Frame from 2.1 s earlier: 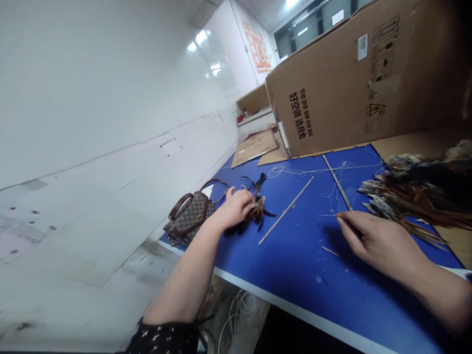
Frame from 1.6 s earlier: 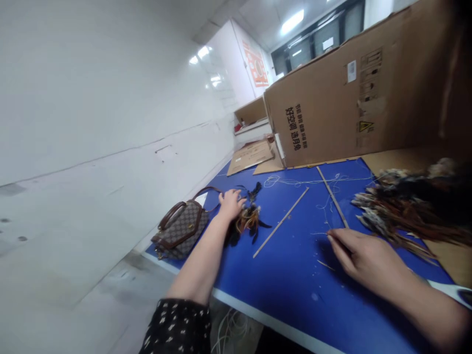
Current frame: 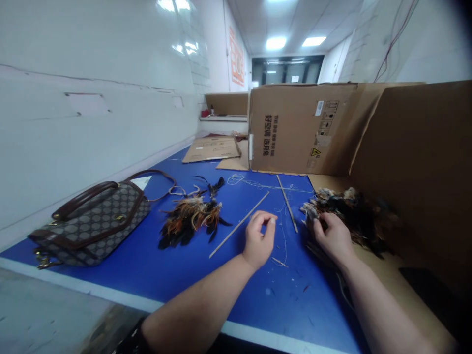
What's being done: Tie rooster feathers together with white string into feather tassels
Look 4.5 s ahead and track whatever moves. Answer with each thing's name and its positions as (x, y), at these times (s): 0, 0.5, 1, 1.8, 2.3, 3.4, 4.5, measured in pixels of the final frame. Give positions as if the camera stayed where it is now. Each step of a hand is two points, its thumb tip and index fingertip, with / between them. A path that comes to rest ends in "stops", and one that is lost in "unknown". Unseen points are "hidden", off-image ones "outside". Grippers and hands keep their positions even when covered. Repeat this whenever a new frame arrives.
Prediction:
small bunch of brown rooster feathers: (313, 216) (293, 227) (293, 226) (286, 235) (271, 237) (270, 227) (275, 233)
left hand: (273, 219)/(277, 220) (290, 230)/(285, 221) (277, 218)/(278, 223) (280, 222)/(276, 228) (272, 215)/(271, 223) (271, 214)/(267, 218) (278, 218)/(279, 223)
right hand: (315, 220)/(316, 224) (295, 227)/(297, 233) (295, 226)/(297, 230) (292, 227)/(294, 231) unknown

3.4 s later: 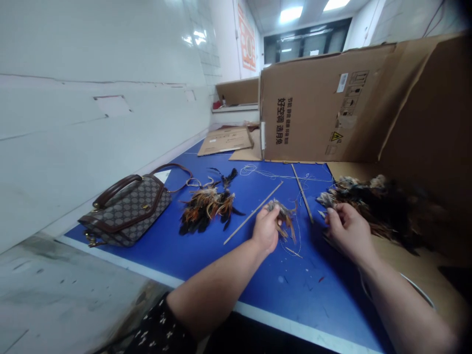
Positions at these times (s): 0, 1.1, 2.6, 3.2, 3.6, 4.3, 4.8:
small bunch of brown rooster feathers: (283, 218) (289, 224) (303, 255) (301, 257) (299, 256) (297, 235) (305, 231)
left hand: (284, 204)/(280, 209) (291, 209)/(293, 215) (311, 239)/(313, 248) (310, 242)/(312, 253) (309, 236)/(311, 248) (299, 217)/(310, 223) (302, 220)/(311, 223)

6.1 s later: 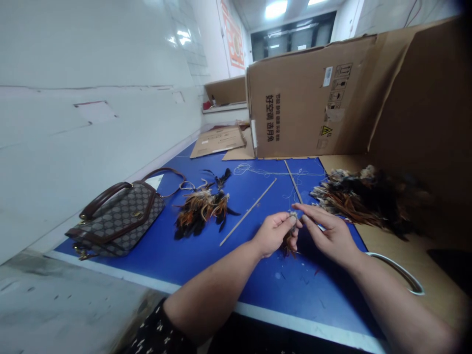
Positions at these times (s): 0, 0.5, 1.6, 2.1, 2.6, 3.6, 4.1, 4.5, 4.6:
small bunch of brown rooster feathers: (290, 234) (291, 237) (252, 193) (288, 222) (277, 210) (286, 235) (286, 229) (284, 233) (285, 233)
short piece of white string: hidden hidden (275, 237) (291, 218) (290, 216) (296, 219) (296, 214) (292, 216) (293, 217)
left hand: (298, 219)/(301, 226) (298, 219)/(299, 228) (258, 186)/(263, 190) (291, 213)/(293, 219) (282, 205)/(284, 209) (299, 220)/(297, 228) (296, 215)/(295, 221) stops
right hand: (305, 220)/(294, 208) (305, 224)/(293, 211) (281, 243)/(281, 247) (294, 224)/(294, 224) (299, 221)/(296, 224) (300, 219)/(293, 216) (300, 217)/(294, 208) (298, 220)/(289, 213) (298, 219)/(291, 212)

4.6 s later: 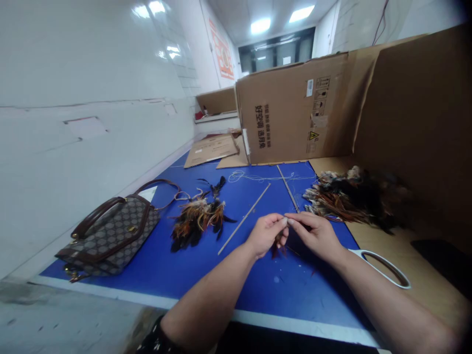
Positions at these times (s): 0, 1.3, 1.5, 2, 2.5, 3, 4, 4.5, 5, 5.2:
small bunch of brown rooster feathers: (280, 236) (278, 233) (280, 241) (278, 227) (289, 238) (283, 222) (290, 232) (282, 224) (276, 225) (276, 225)
short piece of white string: (286, 219) (291, 220) (292, 226) (288, 218) (294, 234) (285, 219) (293, 228) (284, 221) stops
left hand: (288, 218)/(288, 225) (286, 223)/(285, 229) (292, 231)/(290, 239) (285, 215)/(286, 221) (294, 237)/(294, 245) (284, 217)/(287, 222) (293, 231)/(295, 237) (284, 217)/(287, 222) (280, 211)/(287, 213) (279, 210)/(287, 212)
right hand: (291, 221)/(284, 215) (297, 220)/(298, 224) (295, 222)/(296, 227) (293, 221)/(290, 223) (292, 225)/(294, 232) (284, 228)/(287, 236) (292, 225)/(296, 232) (283, 229)/(285, 237) (288, 227)/(289, 222) (287, 229)/(285, 225)

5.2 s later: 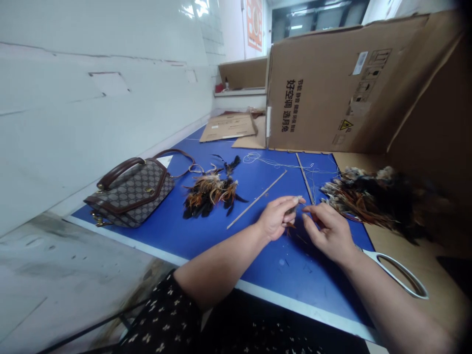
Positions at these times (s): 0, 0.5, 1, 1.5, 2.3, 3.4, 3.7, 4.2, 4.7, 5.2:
small bunch of brown rooster feathers: (293, 212) (295, 216) (298, 230) (300, 222) (292, 231) (293, 231) (293, 228) (292, 221) (297, 221) (297, 223)
short piece of white string: (303, 206) (302, 209) (312, 217) (311, 214) (310, 220) (309, 218) (306, 218) (304, 212) (308, 211) (309, 212)
left hand: (301, 198)/(307, 202) (304, 203)/(305, 208) (317, 221)/(311, 220) (311, 213)/(306, 213) (313, 223)/(304, 224) (313, 224)/(303, 228) (310, 219)/(303, 223) (306, 211)/(301, 212) (308, 210)/(306, 208) (308, 212)/(309, 210)
right hand: (305, 218)/(303, 214) (305, 217)/(303, 220) (313, 209)/(314, 216) (315, 211)/(311, 212) (314, 220)/(319, 225) (313, 212)/(312, 211) (309, 214)/(309, 217) stops

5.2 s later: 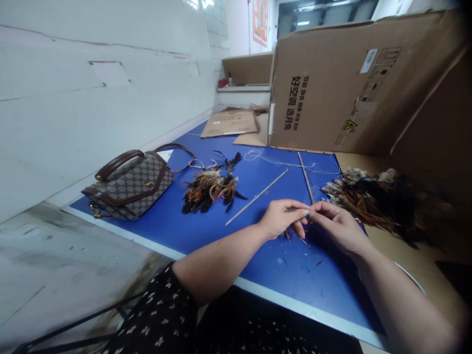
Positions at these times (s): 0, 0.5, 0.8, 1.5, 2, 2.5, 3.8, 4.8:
small bunch of brown rooster feathers: (296, 222) (297, 223) (296, 225) (294, 221) (291, 215) (295, 220) (292, 222) (288, 235)
short piece of white string: (310, 211) (310, 213) (314, 214) (306, 210) (305, 208) (308, 213) (304, 213) (303, 221)
left hand: (309, 212)/(309, 210) (310, 212)/(307, 211) (311, 215)/(307, 216) (308, 208)/(303, 210) (299, 199)/(296, 201) (307, 208)/(302, 210) (307, 210)/(300, 214) (308, 231)/(301, 229)
right hand: (311, 213)/(309, 215) (315, 209)/(311, 205) (318, 210)/(320, 217) (310, 212)/(309, 213) (310, 213)/(309, 216) (310, 218)/(315, 226) (310, 220)/(307, 216) (304, 221)/(303, 225)

